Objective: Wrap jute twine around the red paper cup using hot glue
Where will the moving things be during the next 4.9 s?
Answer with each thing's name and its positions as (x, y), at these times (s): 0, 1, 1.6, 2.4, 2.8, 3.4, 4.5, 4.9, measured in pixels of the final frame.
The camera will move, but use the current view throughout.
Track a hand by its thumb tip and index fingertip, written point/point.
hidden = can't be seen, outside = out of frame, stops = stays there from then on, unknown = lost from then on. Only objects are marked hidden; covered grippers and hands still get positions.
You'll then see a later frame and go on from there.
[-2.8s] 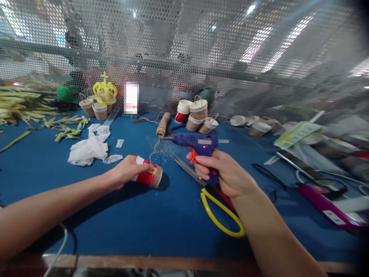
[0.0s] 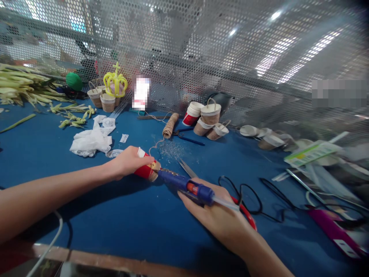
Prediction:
blue hot glue gun: (188, 187) (194, 181) (193, 181) (189, 190) (193, 181) (192, 184) (198, 168) (211, 148)
left hand: (155, 160)/(152, 167) (157, 164)/(150, 173) (156, 165)/(153, 172) (156, 161)/(152, 170) (157, 164)/(148, 173) (156, 163)/(152, 170) (157, 168)/(150, 174) (156, 164)/(153, 171)
right hand: (182, 189)/(182, 196) (187, 184)/(196, 196) (185, 187)/(192, 197) (183, 193)/(185, 199) (188, 184)/(188, 193) (186, 188)/(188, 198) (187, 178)/(192, 187) (207, 151)/(208, 160)

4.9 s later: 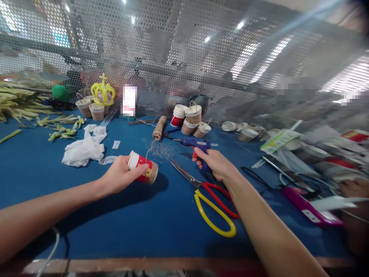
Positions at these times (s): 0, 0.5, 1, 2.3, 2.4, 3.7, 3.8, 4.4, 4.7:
red paper cup: (144, 168) (145, 171) (147, 177) (149, 182) stops
blue hot glue gun: (196, 145) (194, 151) (193, 156) stops
jute twine strand: (150, 148) (150, 148) (158, 161) (163, 166) (163, 166) (162, 167) stops
left hand: (148, 165)/(146, 172) (149, 172)/(145, 179) (153, 172)/(146, 181) (155, 175)/(149, 184) (155, 175)/(149, 184) (155, 178)/(148, 187) (156, 179)/(149, 188) (154, 185)/(152, 189) (153, 188)/(151, 191)
right hand: (193, 149)/(194, 157) (179, 151)/(183, 159) (157, 161)/(157, 163) (162, 160)/(162, 162) (162, 159)/(163, 163) (162, 162)/(162, 165) (162, 162)/(162, 166) (160, 165)/(159, 170) (158, 167)/(158, 170)

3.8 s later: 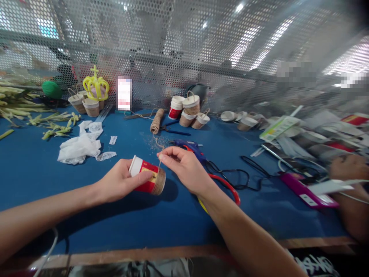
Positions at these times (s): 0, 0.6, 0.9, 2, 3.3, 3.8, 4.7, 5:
red paper cup: (148, 176) (147, 176) (148, 177) (138, 163) stops
jute twine strand: (160, 160) (158, 160) (158, 161) (150, 142) stops
left hand: (153, 172)/(147, 181) (151, 179)/(150, 182) (151, 181)/(150, 184) (145, 151)/(147, 157) (145, 149)/(148, 156) (145, 152)/(150, 157) (144, 150)/(148, 156) (143, 150)/(147, 157)
right hand: (159, 155)/(160, 159) (158, 158)/(157, 163) (156, 160)/(156, 164) (152, 169)/(151, 166) stops

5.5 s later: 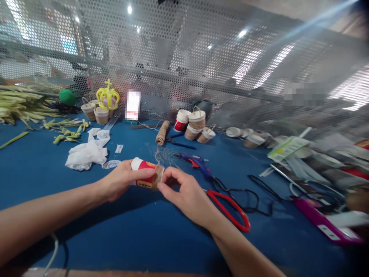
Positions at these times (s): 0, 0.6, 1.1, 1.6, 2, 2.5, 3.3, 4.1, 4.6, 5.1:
red paper cup: (148, 174) (151, 188) (150, 191) (145, 184) (143, 175) (143, 176) (141, 170) stops
blue hot glue gun: (196, 162) (196, 162) (196, 162) (195, 161) (194, 161) (199, 152) (180, 178) (177, 183) (177, 183) (180, 178)
jute twine strand: (157, 155) (157, 155) (153, 160) (149, 155) stops
left hand: (155, 170)/(156, 170) (159, 182)/(154, 186) (159, 181)/(150, 189) (154, 174)/(148, 182) (148, 169)/(143, 176) (149, 167)/(138, 177) (147, 161)/(137, 172) (146, 162)/(139, 172) stops
right hand: (160, 183)/(164, 186) (162, 173)/(147, 168) (160, 168)/(150, 167) (183, 156)/(180, 153) (195, 163)/(198, 164) (197, 160)/(201, 163) (174, 186)/(180, 193) (172, 188)/(171, 190) (173, 188)/(172, 191) (175, 184)/(175, 187)

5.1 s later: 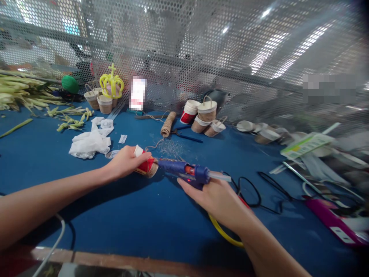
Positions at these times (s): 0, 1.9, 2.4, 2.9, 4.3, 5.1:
blue hot glue gun: (186, 171) (187, 173) (185, 178) (188, 175) (207, 144) (206, 154)
right hand: (181, 177)/(180, 180) (182, 180)/(181, 181) (180, 185)/(179, 192) (182, 182)/(179, 184) (196, 150)/(198, 156) (165, 150)/(160, 161)

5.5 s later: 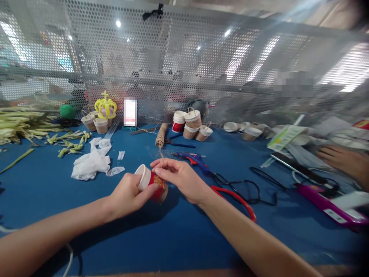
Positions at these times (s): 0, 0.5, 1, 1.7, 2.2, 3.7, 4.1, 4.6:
jute twine strand: (159, 158) (164, 167) (167, 174) (167, 175) (166, 174) (163, 166) (161, 166) (160, 162)
left hand: (157, 184)/(149, 196) (158, 178)/(150, 188) (156, 176)/(154, 184) (160, 185)/(156, 191) (158, 185)/(158, 188) (160, 193)/(165, 193) (162, 180)/(163, 189) (161, 182)/(163, 186)
right hand: (155, 170)/(152, 172) (161, 171)/(160, 173) (167, 167)/(167, 171) (165, 169)/(165, 174) (163, 171)/(164, 177) (163, 172)/(163, 170) (159, 173)/(160, 172) (158, 177)/(157, 170)

